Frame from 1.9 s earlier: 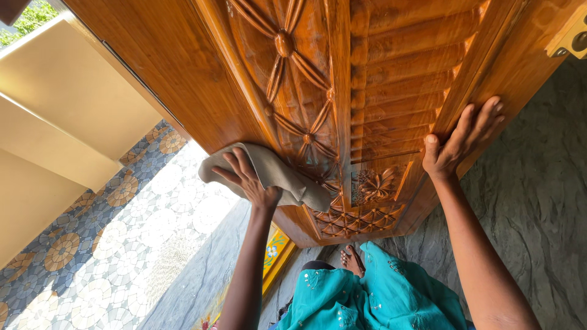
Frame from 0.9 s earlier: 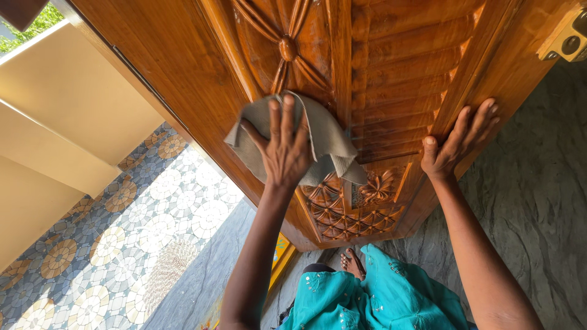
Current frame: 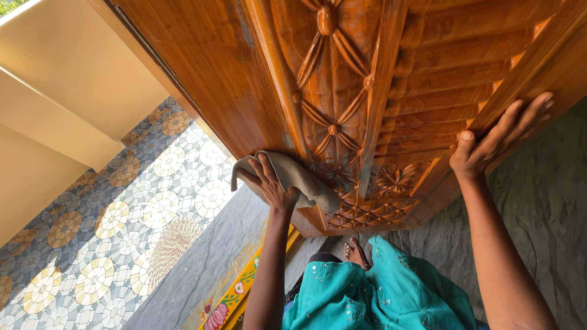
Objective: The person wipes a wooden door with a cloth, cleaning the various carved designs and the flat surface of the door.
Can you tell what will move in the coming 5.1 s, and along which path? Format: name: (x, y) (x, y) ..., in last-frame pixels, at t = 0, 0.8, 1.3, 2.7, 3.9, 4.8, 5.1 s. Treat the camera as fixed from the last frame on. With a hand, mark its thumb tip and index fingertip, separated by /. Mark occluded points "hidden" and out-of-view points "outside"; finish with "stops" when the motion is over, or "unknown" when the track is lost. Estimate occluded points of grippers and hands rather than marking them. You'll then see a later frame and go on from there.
grey-beige cloth: (286, 180) (307, 207) (346, 196) (387, 179) (390, 166) (391, 178) (373, 179)
left hand: (290, 179)/(262, 156) (315, 201)/(281, 201) (361, 198)/(344, 175) (274, 119)/(260, 95) (270, 124)/(253, 102) stops
right hand: (469, 136)/(520, 103) (469, 136)/(519, 104) (468, 147)/(505, 124) (366, 191)/(372, 181) (361, 173)/(368, 158) (380, 178)/(390, 165) (373, 184)/(378, 170)

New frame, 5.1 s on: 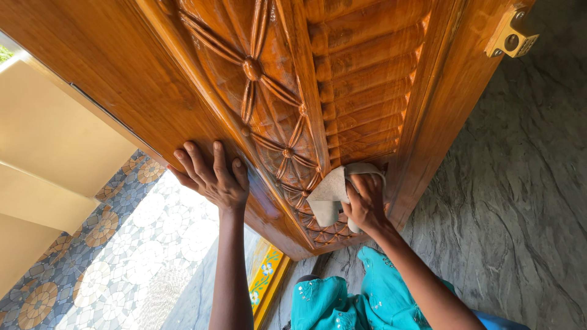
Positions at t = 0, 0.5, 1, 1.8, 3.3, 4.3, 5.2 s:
grey-beige cloth: (343, 191) (380, 179) (355, 185) (381, 185) (449, 110) (354, 173) (329, 165)
left hand: (235, 159)/(217, 142) (236, 159)/(217, 142) (237, 160)/(220, 142) (255, 165)/(234, 144) (247, 169)/(227, 148) (247, 162)/(233, 146) (248, 161)/(237, 146)
right hand: (344, 195)/(346, 182) (370, 179)/(378, 158) (346, 181)/(347, 162) (356, 191)/(362, 180) (418, 108)/(442, 84) (325, 192)/(328, 181) (308, 175)/(297, 155)

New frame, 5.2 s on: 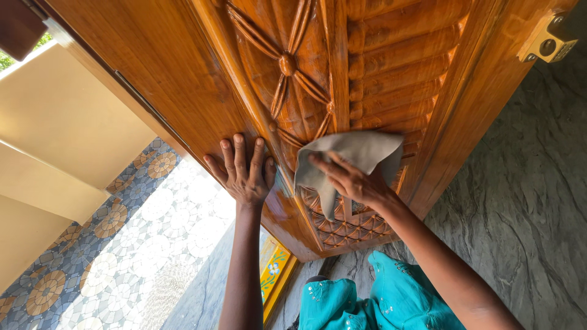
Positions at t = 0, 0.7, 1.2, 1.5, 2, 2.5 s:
grey-beige cloth: (349, 162) (330, 186) (385, 152) (393, 155) (324, 192) (381, 165)
right hand: (326, 172)/(317, 151) (309, 198)/(288, 182) (362, 158)/(380, 133) (375, 159)/(395, 141) (315, 205)/(298, 187) (371, 172)/(377, 161)

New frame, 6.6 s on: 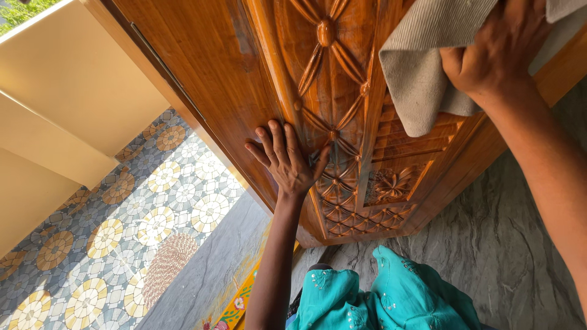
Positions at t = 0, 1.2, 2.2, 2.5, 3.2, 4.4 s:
grey-beige cloth: (454, 50) (451, 99) (440, 135) (435, 147) (397, 172) (377, 179)
left hand: (328, 145)/(284, 125) (313, 148)/(287, 129) (311, 156)/(290, 134) (308, 154)/(289, 133) (306, 154)/(285, 133) (303, 153)/(282, 133)
right hand: (442, 33)/outside (410, 114)/(428, 89) (413, 145)/(423, 136) (411, 157)/(416, 143) (385, 177)/(399, 161) (374, 188)/(381, 177)

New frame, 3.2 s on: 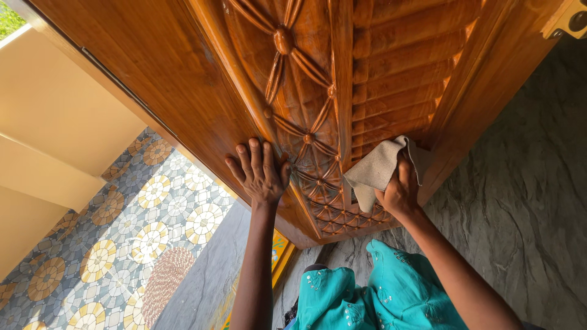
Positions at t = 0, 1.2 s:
grey-beige cloth: (381, 169) (363, 178)
right hand: (370, 175)/(381, 158) (362, 186)/(367, 175)

